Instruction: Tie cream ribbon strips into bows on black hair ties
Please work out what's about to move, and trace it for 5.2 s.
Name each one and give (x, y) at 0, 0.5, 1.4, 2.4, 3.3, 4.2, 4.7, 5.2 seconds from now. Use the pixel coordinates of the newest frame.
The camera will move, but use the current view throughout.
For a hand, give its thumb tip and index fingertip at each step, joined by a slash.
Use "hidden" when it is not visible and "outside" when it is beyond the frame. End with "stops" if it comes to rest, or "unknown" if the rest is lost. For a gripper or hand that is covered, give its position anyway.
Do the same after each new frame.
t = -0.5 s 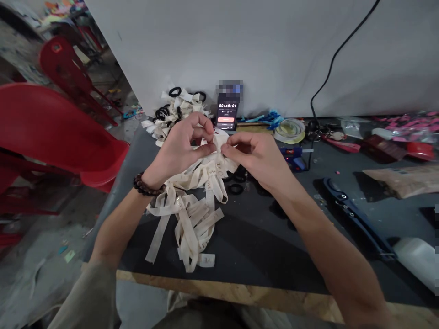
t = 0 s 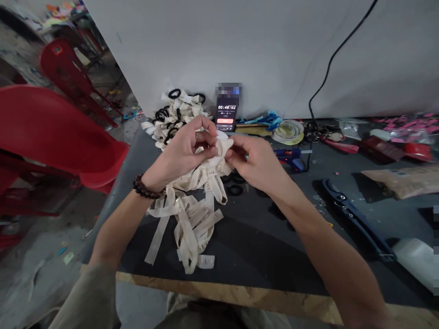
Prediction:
cream ribbon bow: (222, 146) (224, 151) (226, 155) (222, 144) (220, 142) (221, 170) (234, 194) (231, 189)
left hand: (220, 151)/(213, 137) (220, 145)/(218, 144) (238, 156)/(211, 159) (222, 132)/(213, 141) (226, 142)/(212, 126) (221, 169)/(219, 171) (229, 193)/(235, 192) (233, 188)/(228, 176)
right hand: (222, 154)/(221, 159) (221, 144)/(226, 150) (227, 152)/(224, 153) (215, 144)/(227, 120) (219, 139)/(228, 124) (283, 161)/(306, 155) (279, 162)/(283, 160) (284, 167)/(288, 161)

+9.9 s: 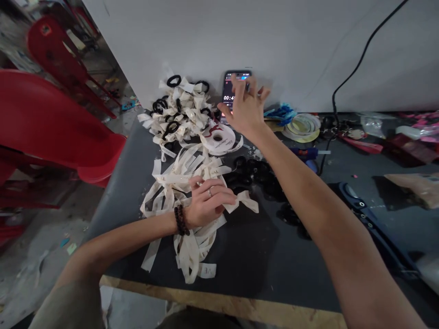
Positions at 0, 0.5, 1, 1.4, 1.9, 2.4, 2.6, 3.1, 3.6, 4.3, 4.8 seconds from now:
cream ribbon bow: (239, 198) (240, 198) (240, 199) (239, 199) (230, 186) (228, 183) (230, 185) (231, 187) (232, 189) (236, 195) (239, 201)
left hand: (219, 190)/(232, 203) (222, 189)/(233, 204) (217, 191)/(233, 203) (217, 190)/(232, 203) (226, 182)/(223, 182) (223, 180)/(220, 182) (224, 181)/(221, 184) (219, 182)/(224, 187) (217, 183)/(225, 187) (216, 187)/(227, 194) (216, 190)/(229, 199)
right hand: (216, 106)/(222, 88) (221, 112)/(227, 101) (223, 114)/(229, 102) (223, 112)/(229, 102) (255, 154)/(242, 163) (237, 172)/(233, 169) (227, 139)/(231, 129) (212, 133)/(221, 124) (237, 158)/(245, 165) (264, 170)/(261, 173) (257, 167)/(251, 169)

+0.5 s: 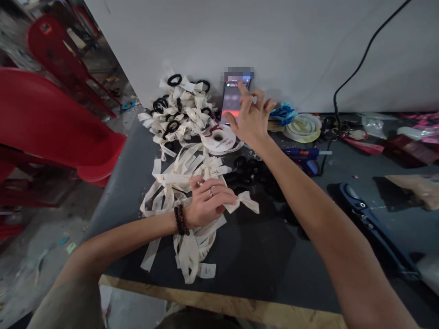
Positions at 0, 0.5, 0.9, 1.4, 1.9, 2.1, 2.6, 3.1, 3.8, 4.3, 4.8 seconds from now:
cream ribbon bow: (240, 198) (240, 199) (239, 198) (230, 185) (228, 183) (230, 184) (231, 187) (232, 189) (236, 195) (239, 201) (237, 199)
left hand: (222, 189)/(233, 204) (217, 191)/(233, 203) (217, 190)/(232, 203) (226, 182)/(223, 182) (222, 180)/(220, 182) (224, 181)/(220, 184) (219, 182)/(224, 186) (217, 183)/(225, 187) (216, 186)/(227, 194) (216, 189)/(229, 198) (217, 188)/(227, 197)
right hand: (222, 112)/(227, 101) (223, 113)/(229, 101) (224, 112)/(229, 102) (255, 154)/(242, 162) (237, 172)/(233, 168) (228, 139)/(231, 129) (212, 133)/(221, 123) (237, 157)/(245, 164) (264, 170)/(261, 173) (257, 167)/(251, 168) (254, 165)/(254, 167)

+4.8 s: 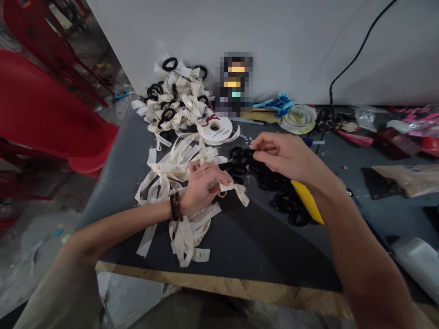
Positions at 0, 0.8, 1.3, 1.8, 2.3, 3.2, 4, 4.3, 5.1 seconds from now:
cream ribbon bow: (233, 187) (230, 183) (224, 179) (221, 176) (218, 176) (216, 173) (220, 170) (221, 169) (221, 181)
black hair tie: (250, 154) (242, 146) (232, 160) (227, 164) (225, 166) (223, 168) (233, 168) (234, 168) (225, 171)
left hand: (213, 177)/(223, 186) (215, 173)/(221, 183) (217, 170)/(215, 177) (216, 169)/(212, 174) (214, 169)/(211, 172) (214, 171)/(207, 168) (224, 172)/(204, 162) (227, 177)/(206, 157) (231, 183)/(221, 156)
right hand: (249, 154)/(249, 156) (243, 150)/(238, 148) (232, 170)/(230, 168) (229, 171)/(228, 169) (225, 175)/(223, 174) (221, 176)/(221, 174) (222, 174)/(232, 168) (220, 173)/(234, 164) (227, 128)/(222, 115)

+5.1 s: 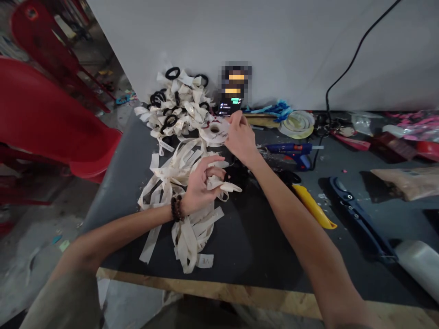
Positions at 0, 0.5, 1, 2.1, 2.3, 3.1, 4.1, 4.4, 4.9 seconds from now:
cream ribbon bow: (224, 186) (226, 190) (225, 189) (226, 179) (227, 179) (233, 181) (220, 169) (218, 164) (214, 163)
black hair tie: (227, 175) hidden hidden hidden hidden hidden (228, 167) (232, 166) (224, 156)
left hand: (233, 188)/(223, 160) (236, 193)/(222, 169) (230, 189)/(227, 180) (229, 177)/(231, 169) (229, 178)/(233, 170) (235, 182)/(232, 179) (220, 166)/(215, 163) (220, 165)/(212, 164) (224, 169)/(210, 159)
right hand: (228, 134)/(223, 121) (230, 136)/(224, 123) (227, 137)/(224, 125) (231, 137)/(226, 124) (228, 137)/(225, 123) (228, 128)/(223, 118) (228, 156)/(227, 157) (214, 166)/(218, 168) (210, 163)/(216, 166)

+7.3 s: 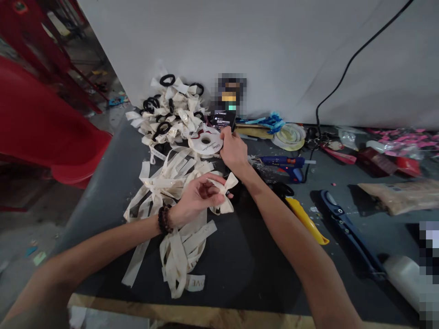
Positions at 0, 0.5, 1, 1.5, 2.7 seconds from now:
cream ribbon bow: (225, 190) (222, 194) (223, 204) (226, 206) (206, 171)
left hand: (227, 198)/(223, 186) (229, 206)/(225, 180) (231, 210)/(229, 183) (231, 211)/(226, 160) (211, 175)/(201, 163)
right hand: (224, 148)/(217, 138) (223, 145)/(217, 138) (223, 145)/(216, 137) (222, 146)/(216, 138) (207, 170)/(214, 177)

